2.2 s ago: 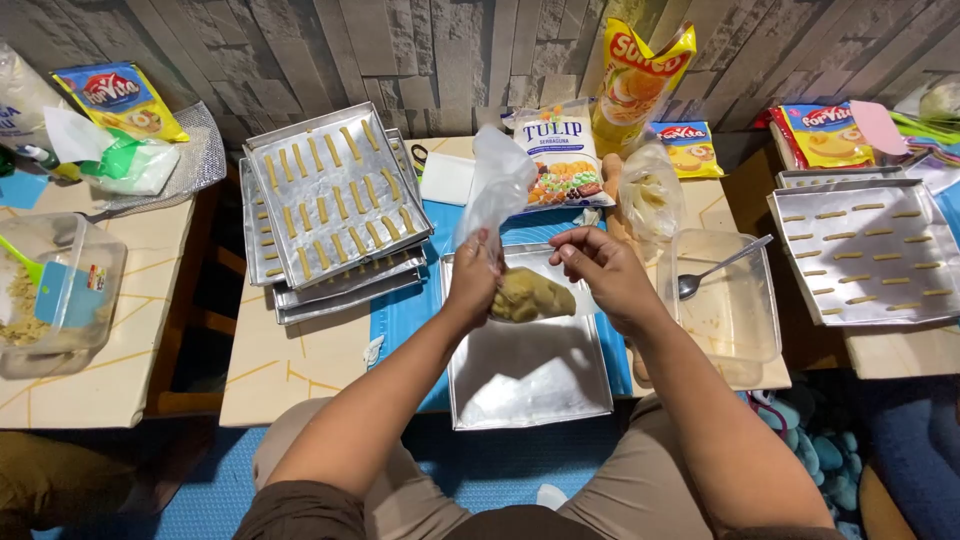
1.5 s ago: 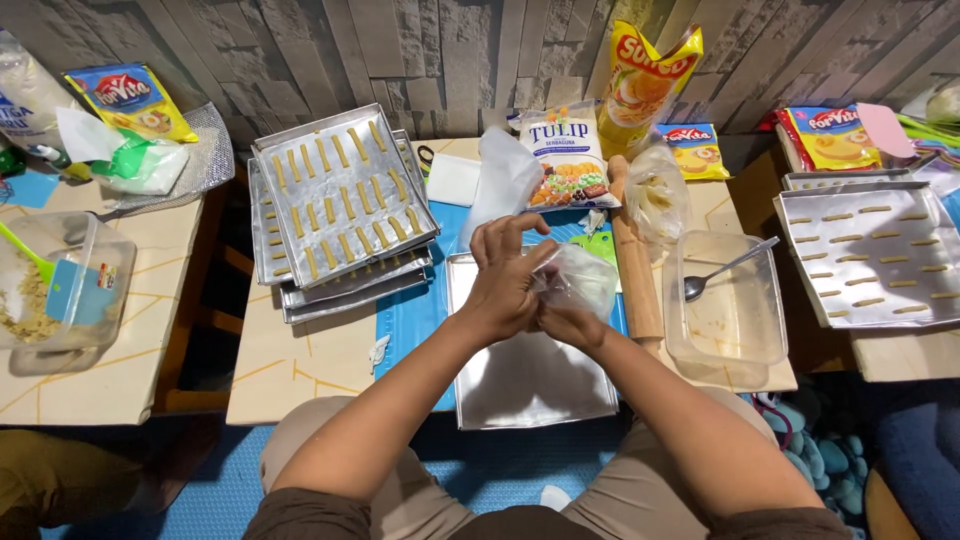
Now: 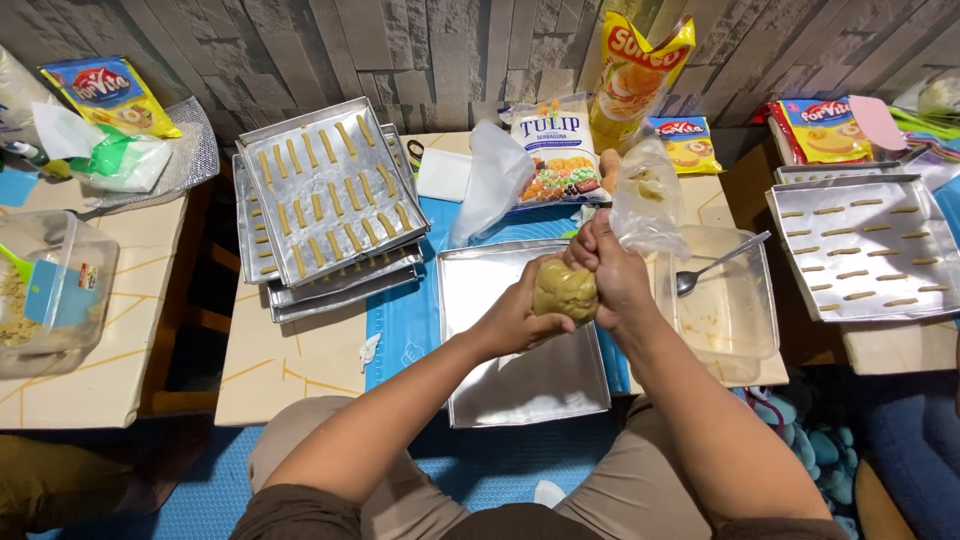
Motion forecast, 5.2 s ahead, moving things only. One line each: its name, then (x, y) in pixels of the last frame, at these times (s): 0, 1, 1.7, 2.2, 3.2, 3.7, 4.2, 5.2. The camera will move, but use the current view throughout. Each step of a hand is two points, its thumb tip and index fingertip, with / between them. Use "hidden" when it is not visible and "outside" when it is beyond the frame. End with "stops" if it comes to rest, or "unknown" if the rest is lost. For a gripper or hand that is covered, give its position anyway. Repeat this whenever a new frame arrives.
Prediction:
clear piping bag filled with dough: (564, 291) (555, 299) (555, 313) (546, 335) (559, 329) (587, 295) (585, 291) (566, 307)
left hand: (586, 329)/(565, 255) (580, 338)/(554, 247) (580, 295)/(572, 273) (568, 282)/(570, 300) (594, 358)/(566, 306) (599, 343)/(573, 320) (595, 329)/(571, 321) (582, 342)/(563, 339)
right hand: (612, 211)/(599, 250) (604, 216)/(579, 259) (634, 205)/(597, 233) (590, 217)/(561, 271) (604, 222)/(580, 273) (681, 182)/(649, 219) (672, 186)/(643, 224) (642, 206)/(616, 254)

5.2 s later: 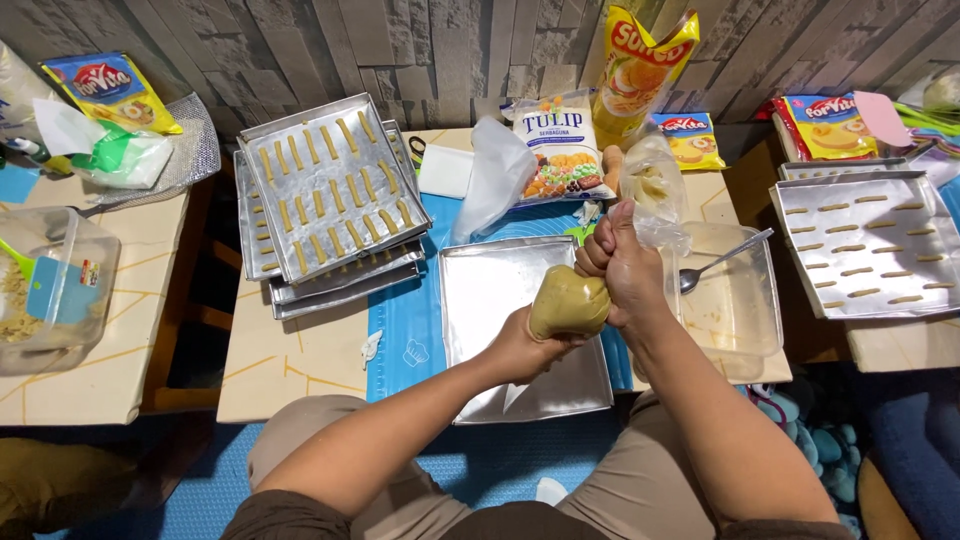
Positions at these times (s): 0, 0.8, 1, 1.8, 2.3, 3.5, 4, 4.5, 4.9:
clear piping bag filled with dough: (567, 305) (586, 303) (585, 300) (601, 289) (610, 287) (607, 285) (559, 322) (553, 326) (549, 331)
left hand: (583, 340)/(564, 337) (591, 341)/(579, 355) (589, 337)/(577, 344) (573, 328)/(573, 343) (562, 330)/(564, 346) (556, 327)/(558, 330) (590, 369)/(562, 290) (589, 360)/(561, 304) (586, 365)/(559, 305)
right hand: (643, 203)/(617, 251) (674, 196)/(644, 240) (676, 194)/(646, 238) (714, 184)/(681, 224) (728, 185)/(695, 223) (728, 186)/(691, 225) (624, 218)/(598, 270) (608, 228)/(585, 280) (595, 233)/(572, 285)

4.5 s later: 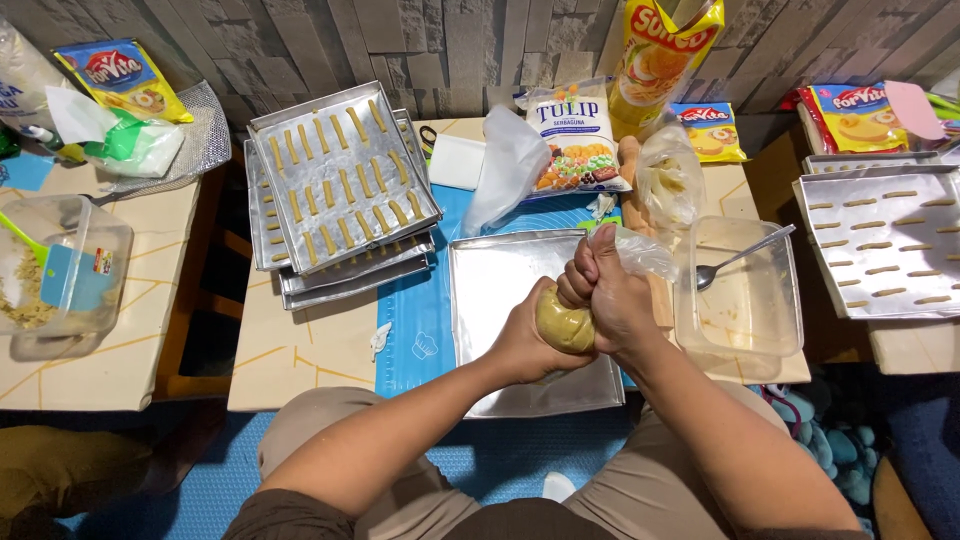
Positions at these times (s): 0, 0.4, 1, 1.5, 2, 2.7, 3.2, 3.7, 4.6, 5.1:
clear piping bag filled with dough: (564, 322) (560, 327) (556, 330) (553, 335) (558, 334) (564, 336) (566, 346) (564, 328) (566, 321) (570, 340)
left hand: (600, 357)/(572, 300) (598, 363)/(570, 301) (585, 359)/(569, 318) (583, 361)/(566, 322) (588, 358)/(573, 329) (563, 307)/(569, 322) (562, 308)/(566, 331) (551, 313)/(568, 316) (566, 330)/(570, 322) (581, 324)/(576, 324)
right hand: (623, 224)/(598, 277) (608, 228)/(584, 281) (584, 235)/(566, 294) (569, 239)/(555, 296) (587, 231)/(568, 288) (545, 266)/(547, 299) (549, 255)/(541, 290) (565, 266)/(551, 284) (549, 253)/(539, 287) (607, 216)/(591, 262)

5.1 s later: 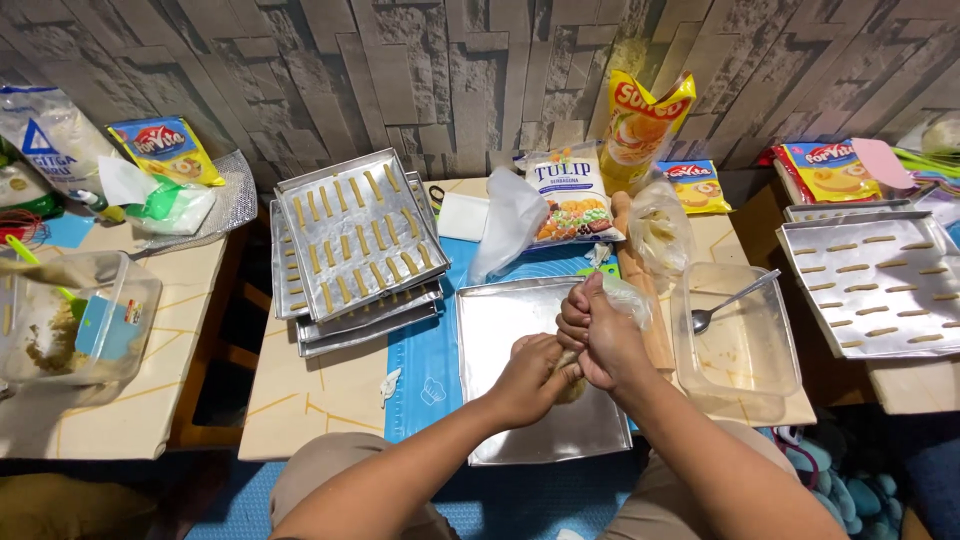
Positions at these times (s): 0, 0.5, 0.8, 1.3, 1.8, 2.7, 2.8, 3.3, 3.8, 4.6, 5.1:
clear piping bag filled with dough: (570, 382) (571, 395) (572, 391) (569, 390) (509, 304) (531, 303) (527, 296) (500, 310) (522, 339) (514, 328) (494, 315)
left hand: (580, 367)/(576, 367) (587, 363)/(569, 386) (582, 359)/(563, 381) (572, 350)/(571, 380) (464, 271)/(477, 295) (484, 282)/(489, 309) (461, 278)/(472, 304) (433, 265)/(431, 286) (489, 287)/(488, 315) (481, 279)/(473, 295) (467, 283)/(455, 290)
right hand: (600, 266)/(587, 308) (600, 265)/(593, 310) (602, 265)/(592, 308) (596, 266)/(585, 311) (577, 268)/(569, 265) (567, 276)/(548, 280) (556, 285)/(552, 275) (542, 298)/(519, 283) (513, 363)/(508, 333) (506, 358)/(506, 346) (488, 360)/(504, 295)

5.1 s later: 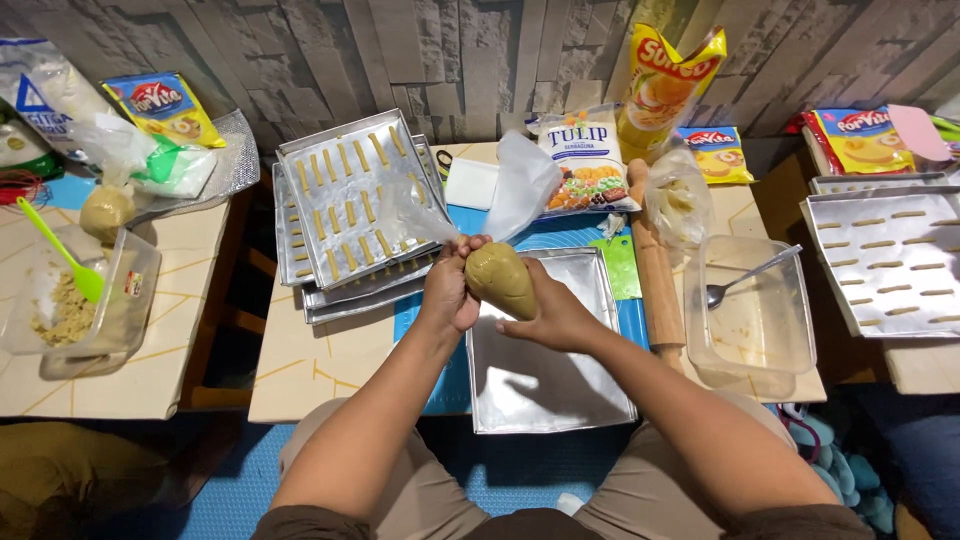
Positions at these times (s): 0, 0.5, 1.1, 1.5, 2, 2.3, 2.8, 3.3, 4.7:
clear piping bag filled with dough: (501, 280) (508, 283) (507, 281) (514, 294) (522, 290) (529, 305) (543, 349) (516, 337) (450, 268)
black-handled scissors: (444, 162) (444, 162) (444, 162) (444, 162) (444, 162) (444, 162) (444, 162) (444, 162) (431, 146)
left hand: (474, 246)/(461, 254) (484, 246)/(470, 253) (479, 247)/(477, 257) (479, 244)/(473, 261) (495, 265)/(513, 266) (511, 297)/(532, 271) (550, 310)/(550, 307) (540, 351)/(534, 322) (454, 275)/(463, 271)
right hand: (494, 327)/(512, 260) (509, 324)/(515, 291) (547, 306)/(543, 273) (525, 311)/(511, 299) (524, 334)/(534, 274) (547, 335)/(550, 304) (581, 342)/(555, 323) (533, 306)/(521, 292) (442, 168)/(448, 156)

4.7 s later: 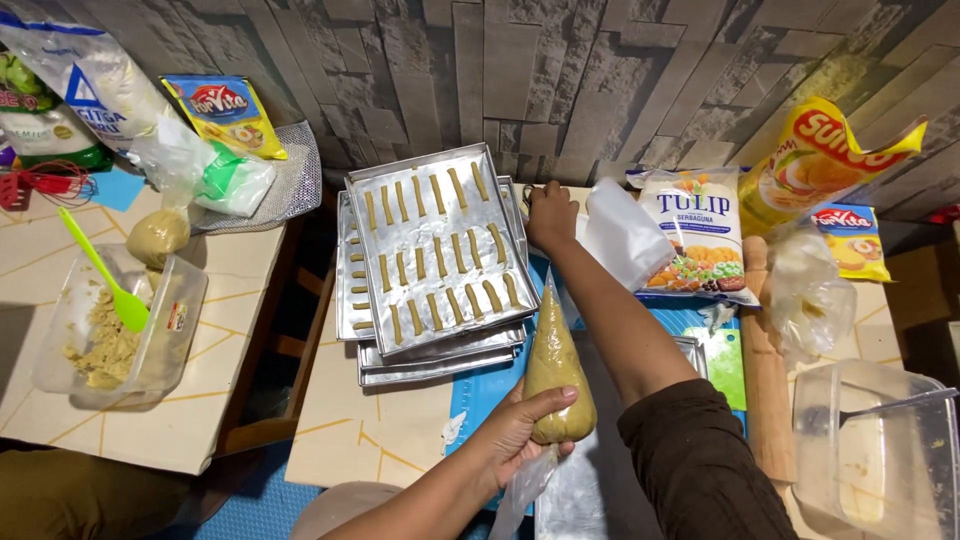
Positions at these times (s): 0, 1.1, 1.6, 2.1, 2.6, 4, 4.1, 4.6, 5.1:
clear piping bag filled with dough: (557, 372) (585, 363) (590, 359) (587, 364) (584, 370) (606, 383) stops
black-handled scissors: (530, 198) (847, 336) (741, 399) (676, 442) (765, 457) (767, 467) (765, 464) stops
left hand: (571, 394)/(566, 370) (622, 396)/(584, 357) (623, 407)/(578, 352) (611, 406)/(574, 350) (594, 402)/(571, 348) (592, 414)/(590, 364) stops
right hand: (527, 213)/(534, 200) (845, 326)/(839, 289) (723, 395)/(745, 348) (627, 456)/(644, 441) (685, 470)/(705, 441) (696, 463)/(710, 448) (697, 463)/(711, 447) stops

